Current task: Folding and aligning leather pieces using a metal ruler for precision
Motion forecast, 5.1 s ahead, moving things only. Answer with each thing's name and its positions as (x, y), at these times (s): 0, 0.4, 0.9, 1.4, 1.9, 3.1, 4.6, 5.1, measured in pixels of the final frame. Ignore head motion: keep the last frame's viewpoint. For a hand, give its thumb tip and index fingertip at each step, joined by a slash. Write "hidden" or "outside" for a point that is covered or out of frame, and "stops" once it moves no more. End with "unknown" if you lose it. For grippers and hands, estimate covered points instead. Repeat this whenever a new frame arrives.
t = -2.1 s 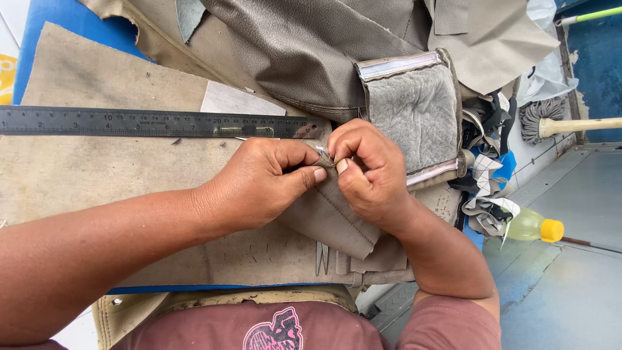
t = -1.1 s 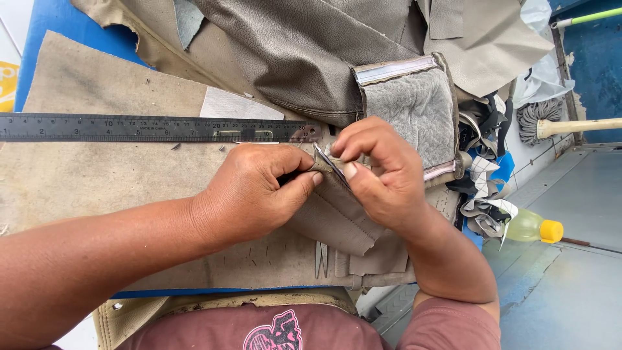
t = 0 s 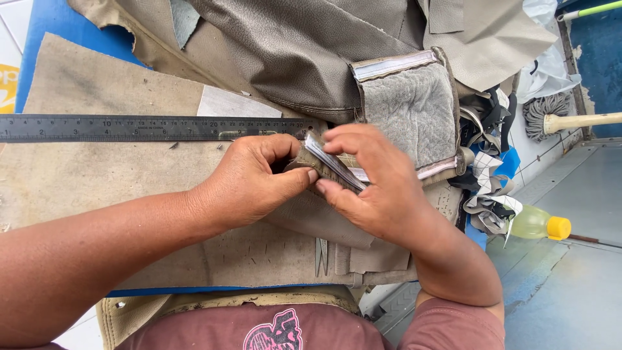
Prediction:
left hand: (309, 171)/(304, 172) (300, 154)/(301, 170) (310, 180)/(309, 188) (303, 171)/(305, 180) (307, 175)/(306, 181) (302, 165)/(302, 171) (315, 174)/(309, 165) (294, 150)/(302, 165)
right hand: (321, 177)/(325, 147) (316, 178)/(324, 146) (327, 169)/(332, 177) (328, 164)/(331, 174) (323, 167)/(329, 178) (341, 152)/(343, 151) (331, 161)/(334, 138) (333, 161)/(334, 156)

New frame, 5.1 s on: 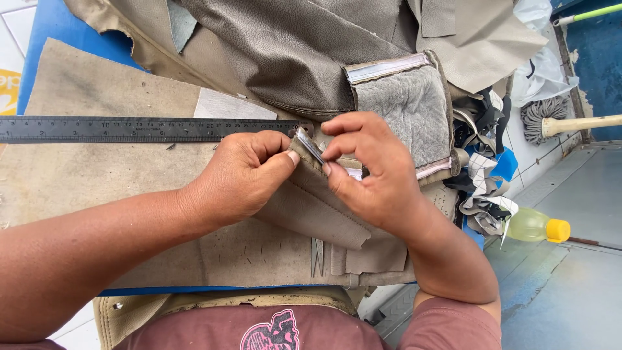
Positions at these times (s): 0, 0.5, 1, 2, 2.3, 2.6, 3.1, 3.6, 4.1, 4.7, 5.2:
taupe leather piece with white-lined edge: (313, 201) (310, 214) (313, 208) (313, 201) (313, 201) (311, 207) (305, 214) (309, 207) (306, 211) (306, 208) (307, 204)
left hand: (288, 152)/(297, 166) (302, 182)/(295, 183) (303, 173)/(302, 178) (301, 169)/(306, 168) (299, 174)/(301, 172) (300, 174)/(296, 182) (305, 179)/(277, 191) (302, 176)/(293, 186) (302, 175)/(292, 184) (305, 177)/(293, 181) (300, 173)/(293, 179)
right hand: (326, 161)/(327, 156) (317, 168)/(322, 180) (323, 168)/(326, 172) (322, 165)/(326, 154) (323, 165)/(324, 159) (320, 168)/(321, 174) (314, 170)/(316, 177) (324, 168)/(324, 171) (315, 167)/(318, 174) (315, 166)/(321, 171) (317, 166)/(322, 170)

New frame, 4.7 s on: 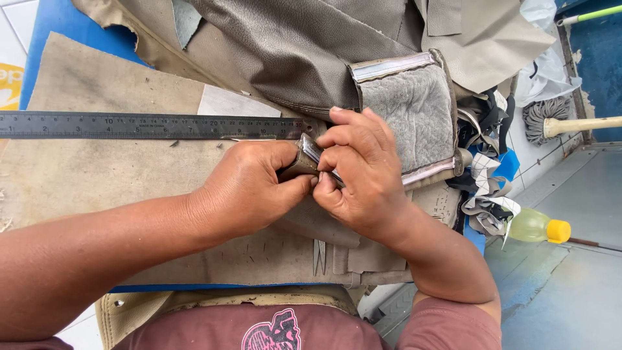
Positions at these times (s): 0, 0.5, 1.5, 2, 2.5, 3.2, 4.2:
taupe leather piece with white-lined edge: (309, 207) (311, 204) (312, 199) (321, 210) (327, 204) (326, 206) (316, 198)
left hand: (308, 176)/(296, 180) (304, 172)/(297, 179) (289, 161)/(311, 167) (316, 173)/(313, 181) (291, 174)/(299, 181) (306, 184)/(303, 187) (324, 209)/(284, 196)
right hand: (319, 165)/(325, 170) (321, 165)/(326, 170) (325, 157)/(329, 144) (323, 171)/(324, 157) (351, 151)/(372, 146) (353, 154)/(373, 150) (325, 169)/(325, 163)

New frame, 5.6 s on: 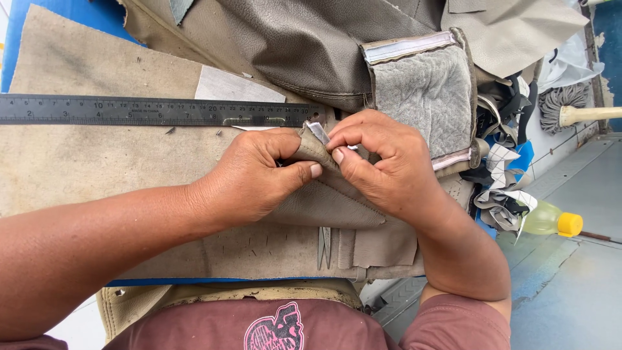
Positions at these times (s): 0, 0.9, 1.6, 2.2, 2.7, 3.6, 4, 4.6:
taupe leather piece with white-lined edge: (321, 192) (317, 198) (315, 203) (318, 195) (318, 191) (312, 200) (319, 189) (319, 187)
left hand: (317, 168)/(322, 170) (311, 172)/(299, 182) (312, 176)/(297, 180) (306, 169)/(276, 179) (305, 163)/(274, 173) (308, 167)/(292, 173) (307, 165)/(272, 173) (305, 160)/(273, 170)
right hand: (337, 148)/(329, 148) (339, 164)/(335, 162) (329, 169)/(332, 167) (333, 162)/(333, 161) (340, 154)/(338, 155) (337, 157)/(331, 162) (346, 161)/(344, 151) (342, 161)/(339, 148)

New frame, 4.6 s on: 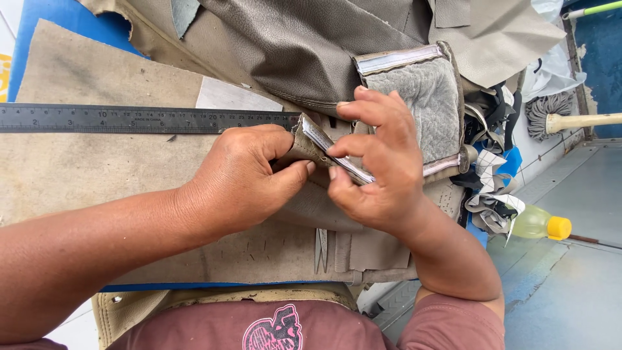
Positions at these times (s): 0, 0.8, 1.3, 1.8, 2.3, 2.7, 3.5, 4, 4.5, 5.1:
taupe leather piece with white-lined edge: (316, 191) (316, 186) (315, 192) (297, 192) (299, 186) (298, 190) (300, 184) (303, 173) stops
left hand: (302, 165)/(272, 175) (301, 162)/(297, 168) (301, 167)/(297, 166) (307, 158)/(306, 154) (299, 154)/(302, 150) (296, 154)/(300, 149) (294, 152)/(297, 146) (293, 148)/(299, 141) (304, 152)/(304, 140) (309, 145)/(310, 132)
right hand: (337, 166)/(334, 153) (357, 154)/(350, 149) (329, 155)/(334, 148) (313, 149)/(308, 145) (311, 140)/(304, 137) (311, 139)/(304, 135) (313, 139)/(307, 135) (325, 129)/(326, 122) (329, 134)/(332, 130) (320, 143)/(318, 132)

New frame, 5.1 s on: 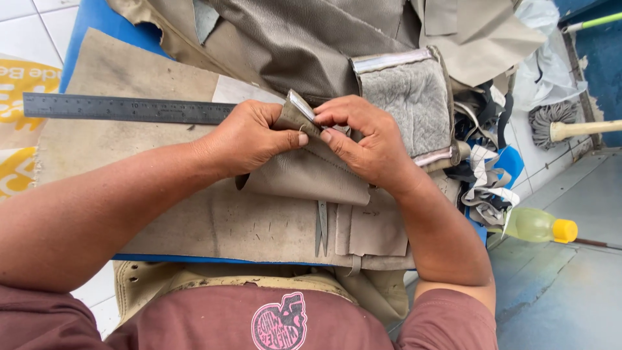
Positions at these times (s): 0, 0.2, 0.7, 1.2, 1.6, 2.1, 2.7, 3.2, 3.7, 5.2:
taupe leather piece with white-lined edge: (306, 163) (304, 166) (303, 165) (304, 161) (304, 159) (300, 164) (310, 163) (313, 175) (307, 182) (314, 183)
left hand: (311, 136)/(312, 126) (313, 138)/(314, 128) (310, 135)/(314, 125) (302, 128)/(302, 124) (302, 129)/(302, 124) (310, 135)/(308, 127) (308, 139)/(308, 132) (308, 149)/(302, 156) (313, 156)/(293, 162) (312, 158)/(303, 163)
right hand: (319, 129)/(317, 120) (310, 143)/(316, 121) (316, 140)/(317, 120) (324, 126)/(314, 114) (322, 124)/(312, 113) (315, 142)/(313, 118) (338, 124)/(337, 113) (325, 138)/(325, 142) (325, 144)/(327, 148) (327, 145)/(329, 153)

